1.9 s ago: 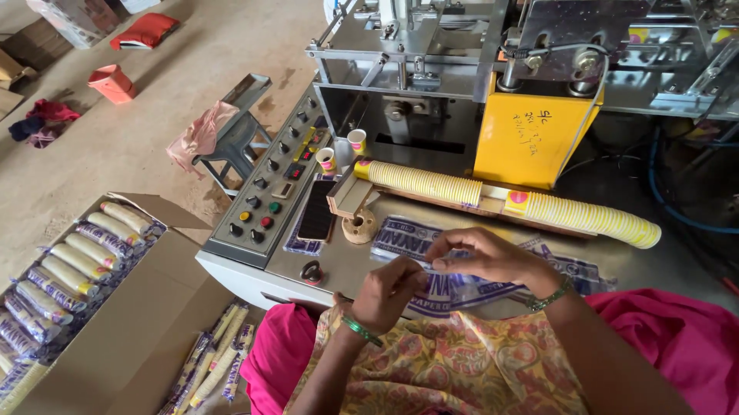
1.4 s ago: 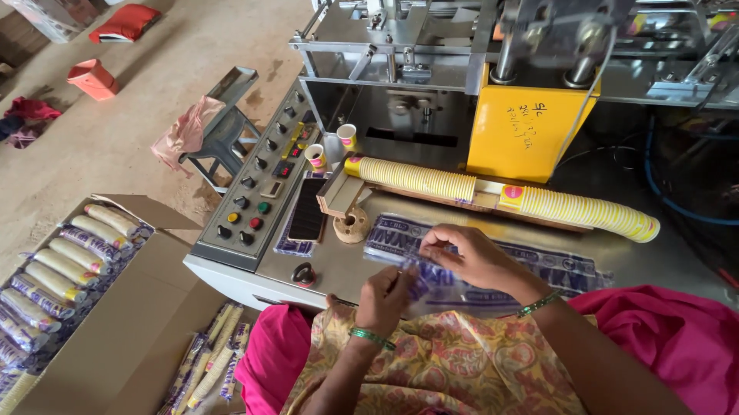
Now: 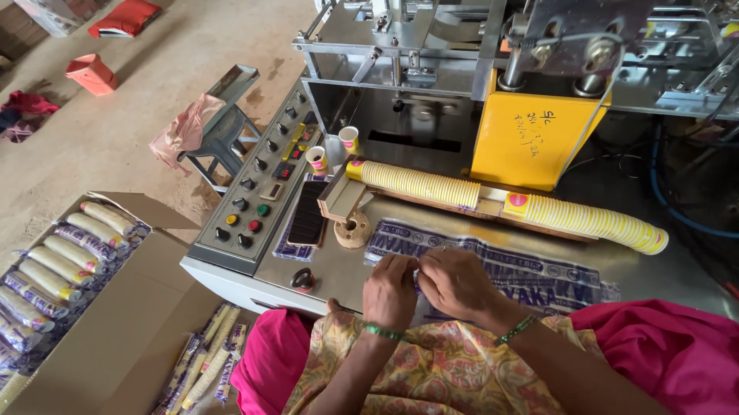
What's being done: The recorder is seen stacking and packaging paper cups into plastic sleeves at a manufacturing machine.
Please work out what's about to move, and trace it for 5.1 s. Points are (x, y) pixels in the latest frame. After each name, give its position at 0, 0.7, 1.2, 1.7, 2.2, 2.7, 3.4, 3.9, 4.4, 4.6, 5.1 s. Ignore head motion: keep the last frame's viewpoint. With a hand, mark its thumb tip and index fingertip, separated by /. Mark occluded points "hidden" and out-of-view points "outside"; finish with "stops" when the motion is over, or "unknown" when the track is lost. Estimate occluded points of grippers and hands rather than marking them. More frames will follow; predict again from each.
clear printed plastic sleeve: (436, 304) (440, 261) (427, 253) (415, 306) (430, 290) (447, 212) (543, 273) (515, 311) (463, 380) (446, 325) (457, 350)
stack of yellow paper cups: (413, 183) (413, 183) (428, 194) (455, 302) (466, 347) (483, 353) (504, 321) (479, 342) (432, 383) (441, 338) (437, 361)
left hand: (410, 264)/(412, 262) (372, 202)/(367, 209) (377, 193)/(375, 192) (412, 280)/(421, 279) (435, 253)/(438, 241) (465, 266)/(470, 247) unknown
right hand: (419, 273)/(432, 275) (458, 214)/(462, 202) (464, 205)/(469, 210) (464, 336)/(474, 292) (465, 331)/(474, 259) (491, 304)/(477, 281) (549, 396)/(548, 367) unknown

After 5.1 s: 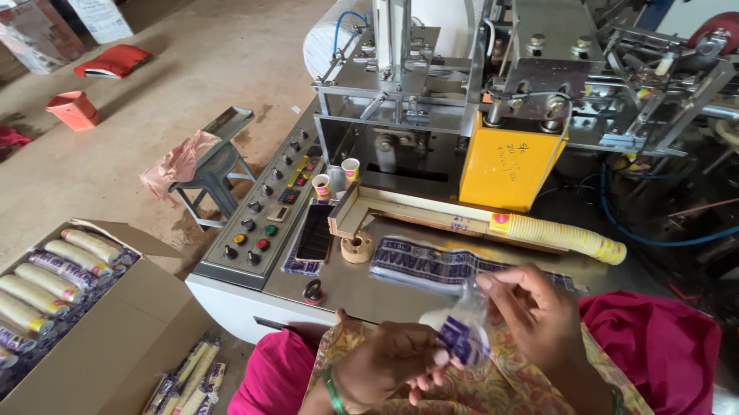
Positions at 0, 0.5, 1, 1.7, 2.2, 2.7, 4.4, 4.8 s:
clear printed plastic sleeve: (464, 329) (480, 352) (443, 296) (453, 327) (445, 322) (450, 318) hidden hidden
stack of yellow paper cups: (450, 334) (463, 349) (441, 299) hidden hidden (452, 328) hidden hidden
stack of yellow paper cups: (558, 235) (558, 235) (558, 235) (558, 235) (558, 235) (558, 235) (559, 232) (515, 228)
left hand: (438, 356)/(447, 362) (449, 377)/(458, 379) (441, 314)/(451, 300) (441, 335)/(448, 326) (436, 326)/(436, 313) (431, 322)/(449, 321) unknown
right hand: (489, 289)/(487, 283) (536, 325)/(534, 303) (488, 375)/(467, 344) (461, 317)/(455, 314) (454, 333)/(468, 307) (463, 334)/(469, 307) (597, 234)/(626, 232) (544, 233)/(563, 216)

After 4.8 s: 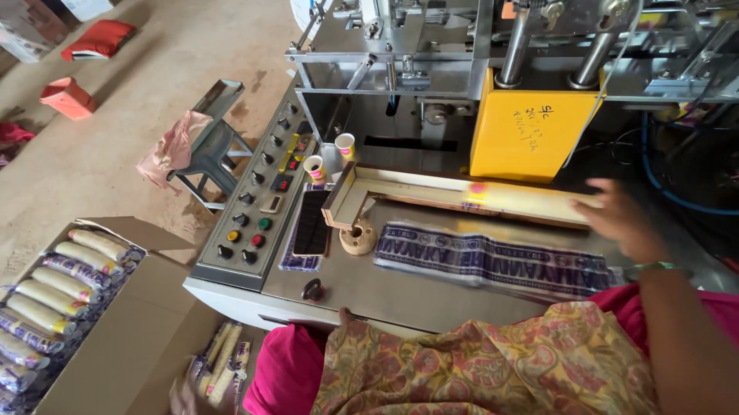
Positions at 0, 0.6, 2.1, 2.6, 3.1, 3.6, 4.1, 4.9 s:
stack of yellow paper cups: (537, 203) (409, 182) stops
long stack of yellow paper cups: hidden hidden outside outside outside (542, 186) (542, 195) (538, 188)
left hand: (240, 382)/(218, 364) (356, 262)/(331, 217) unknown
right hand: (571, 204)/(594, 182) (538, 227)/(542, 212) outside unknown

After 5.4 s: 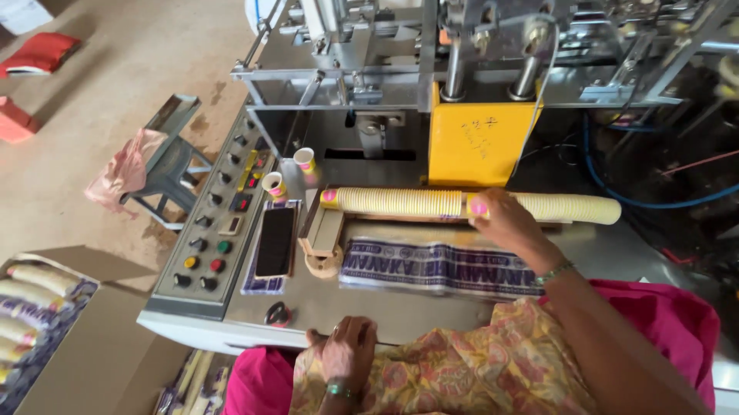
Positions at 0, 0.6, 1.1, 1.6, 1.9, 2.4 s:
clear printed plastic sleeve: hidden (443, 264) (426, 262) (437, 269) (433, 285) (387, 314)
left hand: (372, 328)/(367, 327) (408, 274)/(401, 258) (401, 266)/(387, 269) (332, 308)/(334, 301) (319, 316)/(319, 330) (314, 346)/(309, 362)
right hand: (474, 224)/(475, 206) (444, 279)/(444, 252) (450, 245)/(448, 228) (531, 231)/(524, 224) (541, 240)/(535, 241) (466, 215)/(460, 204)

